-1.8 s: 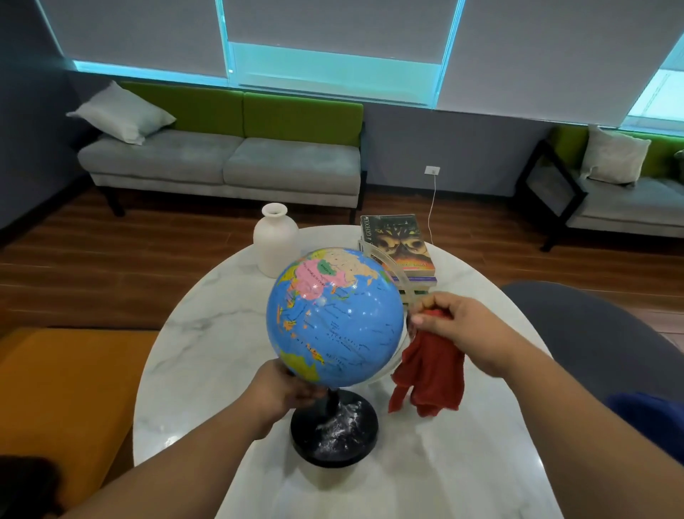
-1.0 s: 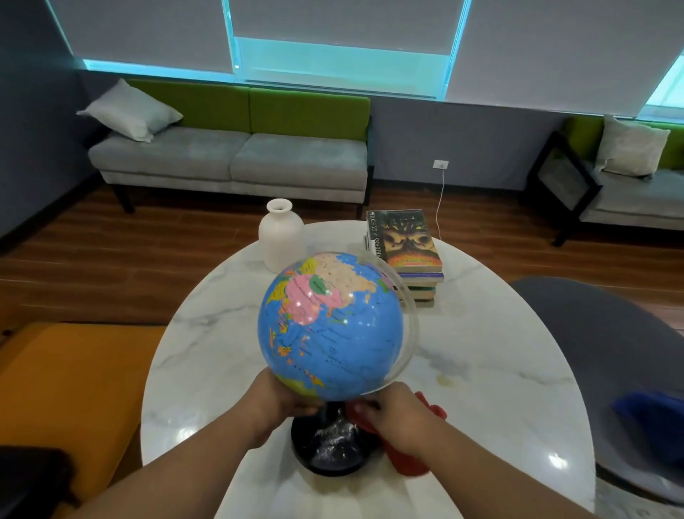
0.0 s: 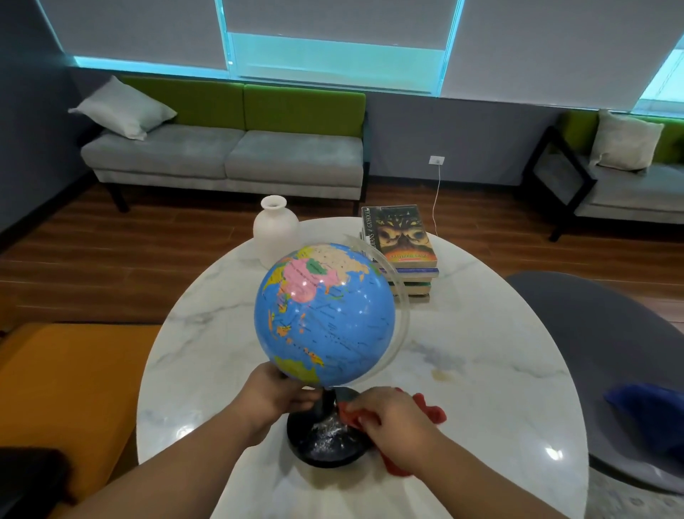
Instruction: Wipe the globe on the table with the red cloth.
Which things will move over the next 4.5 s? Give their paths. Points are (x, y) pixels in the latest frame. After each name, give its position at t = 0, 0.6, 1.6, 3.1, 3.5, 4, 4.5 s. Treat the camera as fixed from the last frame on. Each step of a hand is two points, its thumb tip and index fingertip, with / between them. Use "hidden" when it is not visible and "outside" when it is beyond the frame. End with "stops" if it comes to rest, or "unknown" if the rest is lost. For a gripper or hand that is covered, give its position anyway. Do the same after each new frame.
red cloth: (404, 428) (398, 441) (396, 448) (387, 448) (385, 437) (382, 448) (384, 450)
left hand: (315, 380)/(318, 370) (314, 384)/(319, 371) (313, 384)/(317, 371) (326, 389)/(320, 373) (312, 368)/(313, 366) (319, 371)/(317, 366) (319, 371)/(319, 365)
right hand: (358, 414)/(340, 411) (368, 406)/(348, 404) (357, 410)/(348, 417) (375, 415)/(371, 420) (368, 423)/(349, 421) (358, 431)/(344, 402) (361, 423)/(347, 400)

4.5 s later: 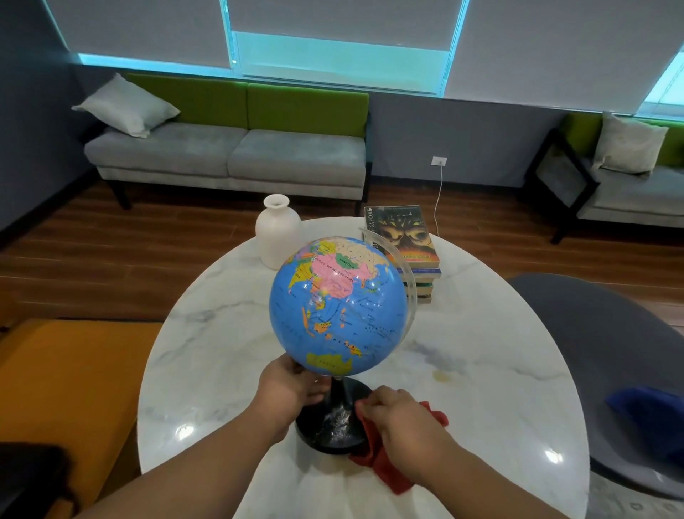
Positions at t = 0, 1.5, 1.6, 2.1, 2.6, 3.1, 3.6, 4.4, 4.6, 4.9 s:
blue globe on black stand: (339, 316) (334, 308) (333, 307) (328, 308) (330, 315) (318, 316) (321, 312) (320, 323) (321, 331) (317, 322)
red cloth: (385, 449) (378, 446) (394, 424) (380, 449) (382, 447) (383, 449) (379, 452) (386, 453) (381, 446) (370, 454)
left hand: (321, 370)/(320, 364) (320, 362)/(320, 358) (320, 362)/(320, 358) (321, 359)/(319, 355) (318, 372)/(320, 365) (319, 377)/(316, 369) (313, 370)/(313, 367) (315, 384)/(315, 375) (312, 390)/(316, 372) (300, 382)/(309, 372)
right hand: (362, 423)/(348, 399) (361, 440)/(346, 429) (351, 471)/(339, 454) (367, 438)/(351, 426) (368, 402)/(349, 382) (371, 409)/(338, 389) (371, 419)/(338, 405) (346, 403)/(328, 398) (341, 409)/(340, 390) (370, 425)/(336, 412)

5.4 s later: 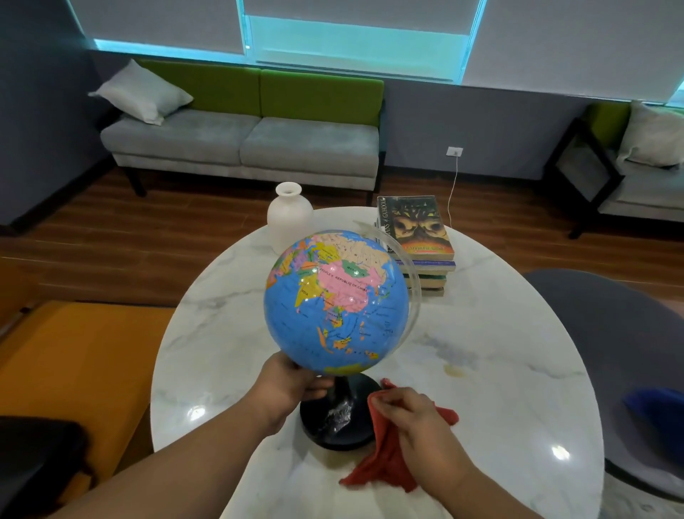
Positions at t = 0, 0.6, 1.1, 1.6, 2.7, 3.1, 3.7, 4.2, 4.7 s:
blue globe on black stand: (337, 311) (353, 303) (360, 302) (360, 302) (352, 305) (343, 295) (356, 306) (352, 305) (350, 305)
red cloth: (388, 449) (378, 446) (385, 438) (387, 437) (384, 447) (404, 427) (393, 449) stops
left hand: (321, 371)/(324, 360) (334, 359)/(335, 357) (340, 362)/(342, 361) (339, 361)/(341, 360) (335, 367)/(336, 360) (339, 351)/(336, 348) (334, 367)/(336, 359) stops
right hand: (384, 417)/(363, 407) (379, 440)/(353, 427) (358, 465)/(331, 434) (363, 445)/(338, 422) (365, 426)/(348, 423) (410, 380)/(394, 363) (359, 423)/(366, 406) (382, 428)/(366, 425) (387, 419)/(370, 418)

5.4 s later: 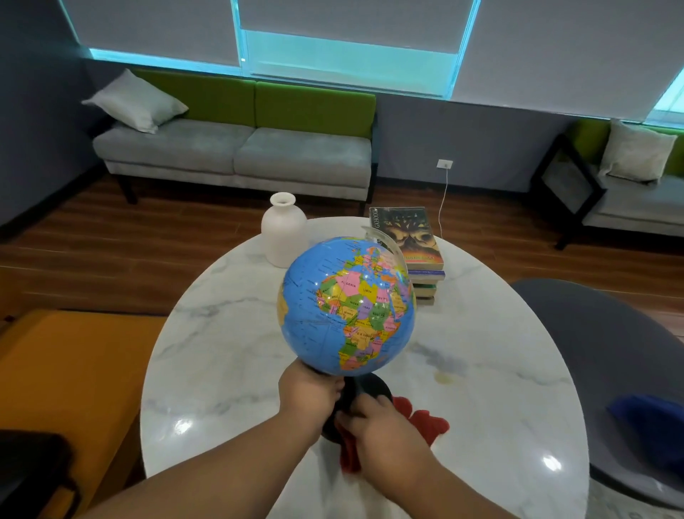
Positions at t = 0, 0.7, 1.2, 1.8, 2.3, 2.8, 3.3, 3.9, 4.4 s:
red cloth: (390, 430) (387, 432) (373, 445) (388, 433) (394, 442) (427, 390) (411, 399) (403, 386) (390, 402)
left hand: (339, 377)/(337, 375) (335, 374)/(332, 371) (329, 373)/(330, 365) (330, 365)/(329, 358) (332, 376)/(326, 366) (325, 361)/(324, 353) (337, 373)/(332, 364) (330, 373)/(328, 364) (332, 379)/(326, 367)
right hand: (350, 431)/(331, 401) (354, 461)/(334, 433) (365, 425)/(342, 406) (382, 376)/(364, 368) (394, 396)/(384, 395) (427, 352)/(419, 357) (328, 391)/(342, 373) (328, 415)/(343, 374) (360, 432)/(348, 413)

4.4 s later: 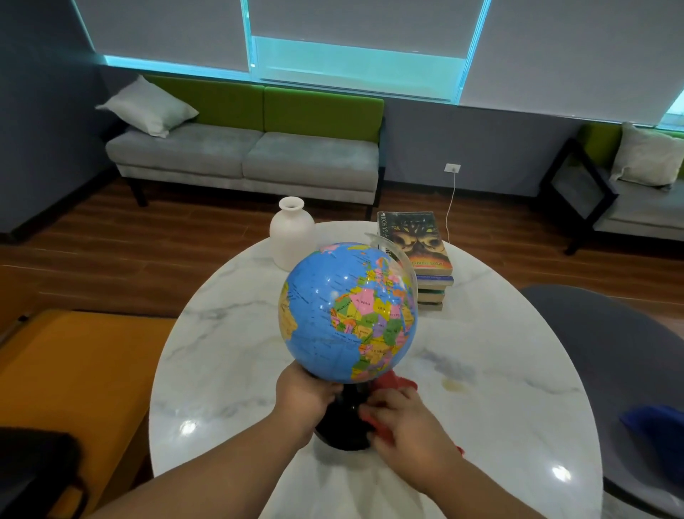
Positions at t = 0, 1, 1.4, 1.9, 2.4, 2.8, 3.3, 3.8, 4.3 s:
blue globe on black stand: (348, 321) (358, 347) (362, 348) (363, 348) (389, 307) (365, 309) (366, 312) (374, 320) (368, 318)
red cloth: (398, 409) (373, 452) (343, 456) (228, 412) (241, 412) (269, 426) (263, 434) (271, 431) (279, 415)
left hand: (339, 385)/(333, 372) (340, 420)/(336, 396) (302, 440)/(299, 436) (215, 346)/(223, 340) (308, 379)/(310, 374) (337, 455)/(363, 441) (342, 449)/(358, 440) (348, 440)/(363, 439) (345, 382)/(357, 371)
right hand: (367, 439)/(355, 420) (363, 431)/(351, 417) (360, 404)/(359, 386) (335, 398)/(345, 373) (357, 378)/(351, 379) (351, 382)/(354, 387) (350, 383)/(353, 389) (351, 389)/(353, 391) (349, 384)/(351, 386)

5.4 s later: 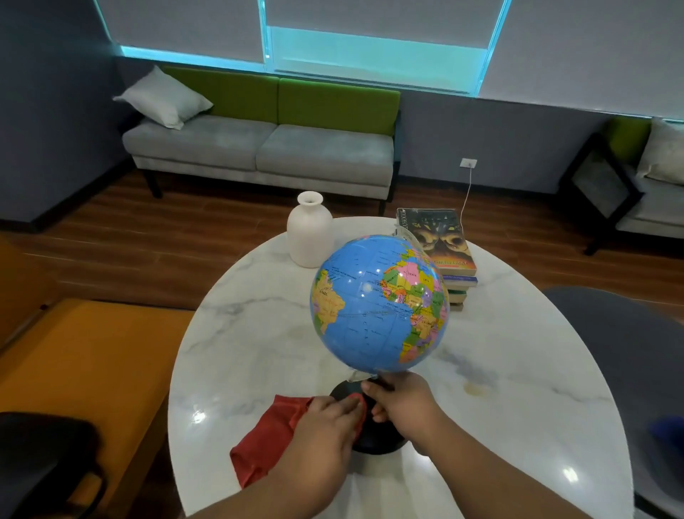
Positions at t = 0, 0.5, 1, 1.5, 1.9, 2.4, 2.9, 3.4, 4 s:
blue globe on black stand: (379, 312) (388, 327) (390, 351) stops
red cloth: (276, 434) (277, 436) (313, 449) (384, 467) (379, 467) (379, 457) (375, 461) (383, 460) (390, 467)
left hand: (357, 433)/(369, 419) (351, 436)/(361, 419) (337, 426)/(336, 421) (335, 407)/(344, 386) (331, 414)/(347, 398) (338, 420)/(345, 401) (332, 419)/(345, 397) (331, 426)/(346, 398) (335, 423)/(364, 395)
right hand: (365, 384)/(368, 385) (377, 391)/(381, 388) (370, 432)/(376, 396) (430, 404)/(434, 404) (401, 458)/(381, 432) (406, 394)/(406, 371) (401, 474)/(374, 436) (414, 434)/(390, 397) (438, 443)/(420, 431)

